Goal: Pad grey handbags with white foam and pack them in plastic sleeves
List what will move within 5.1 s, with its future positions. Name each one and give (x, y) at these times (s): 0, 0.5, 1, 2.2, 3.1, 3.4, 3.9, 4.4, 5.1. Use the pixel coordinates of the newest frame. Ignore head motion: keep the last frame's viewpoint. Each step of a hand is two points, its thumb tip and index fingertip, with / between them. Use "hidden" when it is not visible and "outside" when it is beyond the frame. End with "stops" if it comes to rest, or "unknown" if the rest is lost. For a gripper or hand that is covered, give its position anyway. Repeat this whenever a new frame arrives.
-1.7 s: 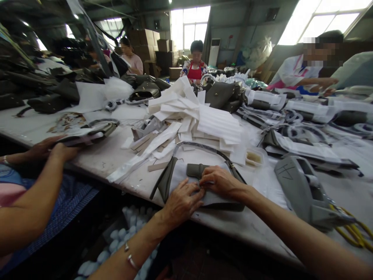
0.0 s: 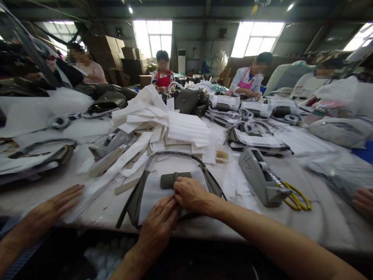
grey handbag: (172, 191) (180, 186) (180, 186) (177, 189) (181, 187) stops
flat white foam pad: hidden hidden (190, 130) (170, 196) (180, 195) (177, 196) (179, 195) (178, 195) (183, 194)
left hand: (175, 215)/(182, 206) (186, 209)/(190, 199) (187, 210)/(189, 200) (184, 212)/(188, 201) (182, 207)/(184, 190) (182, 209)/(187, 194) (182, 207)/(187, 194) (182, 207)/(189, 194) (188, 206)/(189, 191)
right hand: (175, 194)/(176, 196) (210, 158)/(204, 155) (216, 143)/(215, 142) (195, 195)/(182, 189) (195, 203)/(185, 189) (195, 203)/(187, 192) (220, 161)/(218, 155) (226, 166)/(227, 166) (207, 191)/(202, 186)

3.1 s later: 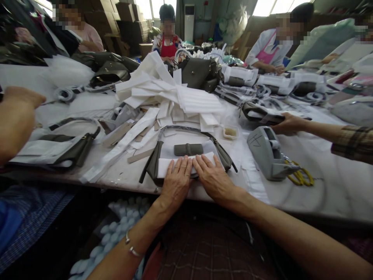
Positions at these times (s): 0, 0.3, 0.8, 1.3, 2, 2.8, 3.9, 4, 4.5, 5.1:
white foam rod: hidden hidden hidden hidden hidden hidden (135, 211) (133, 219) (134, 245) (166, 216)
white foam rod: hidden hidden hidden hidden hidden hidden hidden hidden (140, 227) (161, 204)
left hand: (189, 176)/(191, 162) (188, 177)/(194, 166) (189, 176)/(194, 166) (189, 176)/(196, 165) (194, 176)/(196, 164) (145, 227)/(149, 221) (56, 211)/(57, 216) (70, 218)/(66, 222) (93, 269)/(102, 248) (140, 222)/(149, 205)
right hand: (201, 173)/(192, 162) (201, 174)/(193, 165) (227, 138)/(226, 132) (233, 144)/(234, 144) (215, 163)/(210, 159) (200, 176)/(194, 166) stops

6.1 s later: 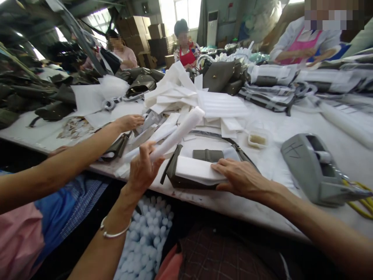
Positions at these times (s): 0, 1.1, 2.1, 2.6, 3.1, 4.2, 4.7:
grey handbag: (209, 165) (207, 165) (207, 164) (208, 165) (207, 163) (203, 160) (204, 160)
flat white foam pad: (203, 172) (202, 167) (203, 172) (204, 171) (203, 168) (196, 162) (196, 163)
white foam rod: (177, 136) (190, 184) hidden hidden hidden hidden hidden
white foam rod: (174, 132) (155, 151) stops
left hand: (163, 154)/(154, 141) (202, 188)/(205, 187) (208, 181)/(214, 172) (211, 185)/(217, 172) (211, 178)/(217, 168) (209, 174)/(216, 166) (210, 175)/(217, 167)
right hand: (220, 185)/(215, 172) (222, 185)/(214, 169) (218, 180)/(210, 169) (228, 182)/(219, 170) (227, 177)/(218, 166) (256, 146)/(257, 140) (266, 168)/(266, 171)

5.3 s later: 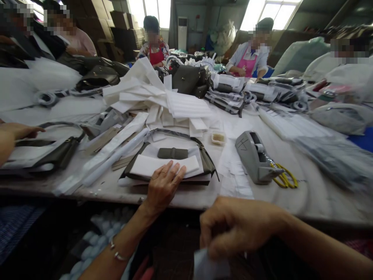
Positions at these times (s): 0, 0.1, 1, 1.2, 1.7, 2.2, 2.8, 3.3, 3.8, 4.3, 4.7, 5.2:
grey handbag: (171, 163) (171, 163) (167, 161) (164, 160) (165, 162) (169, 161) (171, 162) (172, 163) stops
flat white foam pad: (166, 167) (165, 167) (154, 163) (149, 161) (151, 162) (163, 165) (166, 169) (168, 170) (165, 168) (168, 172) stops
translucent white wrapping strip: (210, 264) (204, 225) (185, 150) (179, 149) (178, 153) (188, 177) (191, 166) (192, 173) (195, 162) (199, 176) (196, 173) (197, 178)
left hand: (177, 177)/(186, 168) (179, 178)/(186, 170) (160, 176)/(173, 165) (159, 175)/(167, 162) (159, 176)/(169, 163) (174, 174)/(186, 164) (182, 179)/(192, 171) (181, 179)/(189, 170) (186, 185)/(191, 174) (186, 185)/(193, 172) (187, 184)/(193, 172) (189, 188)/(196, 181)
right hand: (211, 259)/(210, 256) (196, 188)/(199, 191) (206, 132)/(206, 133) (198, 150)/(194, 143) (194, 157)/(195, 157) (198, 191)/(202, 208) (191, 167)/(194, 173) (191, 161)/(194, 164) (193, 176)/(187, 173) (180, 160)/(185, 159) (183, 159)/(191, 156) (192, 168)/(193, 167)

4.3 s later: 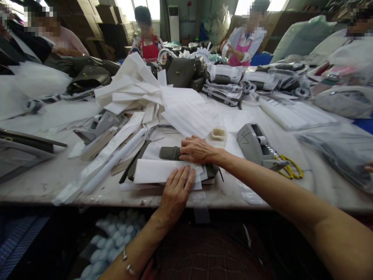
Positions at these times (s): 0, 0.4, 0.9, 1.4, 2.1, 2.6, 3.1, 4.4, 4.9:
flat white foam pad: (168, 173) (167, 172) (167, 174) (166, 172) (167, 169) (166, 170) stops
translucent white wrapping strip: (199, 177) (197, 174) (198, 180) (196, 172) (198, 173) (192, 166) (192, 154) (206, 162) (210, 163)
piece of clear tape: hidden hidden hidden hidden hidden hidden hidden (272, 151) (291, 154)
left hand: (187, 185)/(194, 171) (188, 184)/(194, 171) (190, 188)/(197, 180) (189, 186)/(198, 179) (192, 183)/(198, 178) (197, 182)/(195, 184) (191, 176)/(193, 182) (202, 182)/(203, 172) (202, 181)/(203, 172)
right hand: (179, 159)/(184, 157) (183, 158)/(191, 154) (192, 167)/(193, 165) (211, 212)/(198, 206) (209, 203)/(198, 207) (199, 175)/(194, 177) (195, 167)/(193, 168) (278, 154)/(277, 158) (293, 152)/(292, 156)

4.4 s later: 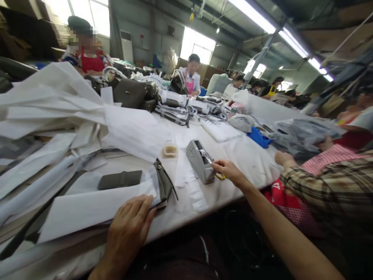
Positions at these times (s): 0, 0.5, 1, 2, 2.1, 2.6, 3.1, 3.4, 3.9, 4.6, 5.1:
grey handbag: (114, 196) (117, 195) (117, 196) (116, 196) (116, 196) (113, 198) (126, 193) (134, 190) stops
flat white foam pad: (96, 210) (100, 209) (109, 205) (111, 206) (111, 206) (103, 209) (120, 200) (132, 198) stops
white foam rod: (58, 246) (58, 246) (58, 246) (58, 246) (58, 246) (58, 246) (90, 238) (97, 245) hidden hidden hidden
translucent white wrapping strip: (150, 187) (152, 185) (150, 188) (148, 189) (151, 187) (143, 183) (156, 183) stops
piece of clear tape: (210, 162) (219, 162) (186, 190) (148, 169) (150, 176) hidden hidden hidden hidden hidden hidden
left hand: (153, 208)/(154, 196) (153, 208)/(154, 196) (155, 209)/(154, 199) (154, 209)/(154, 199) (154, 209)/(153, 199) (144, 218)/(149, 211) (76, 241)/(63, 219) (82, 261)/(70, 234) (87, 247)/(80, 220) (94, 241)/(105, 212) (82, 240)/(96, 221)
right hand: (213, 164)/(214, 167) (220, 160)/(220, 164) (186, 189)/(189, 193) (147, 172)/(147, 166) (149, 175)/(150, 172) (123, 201)/(115, 197) (105, 232)/(109, 198) (111, 231)/(108, 202) (114, 232)/(107, 206) (108, 229)/(110, 199) (106, 235)/(102, 206)

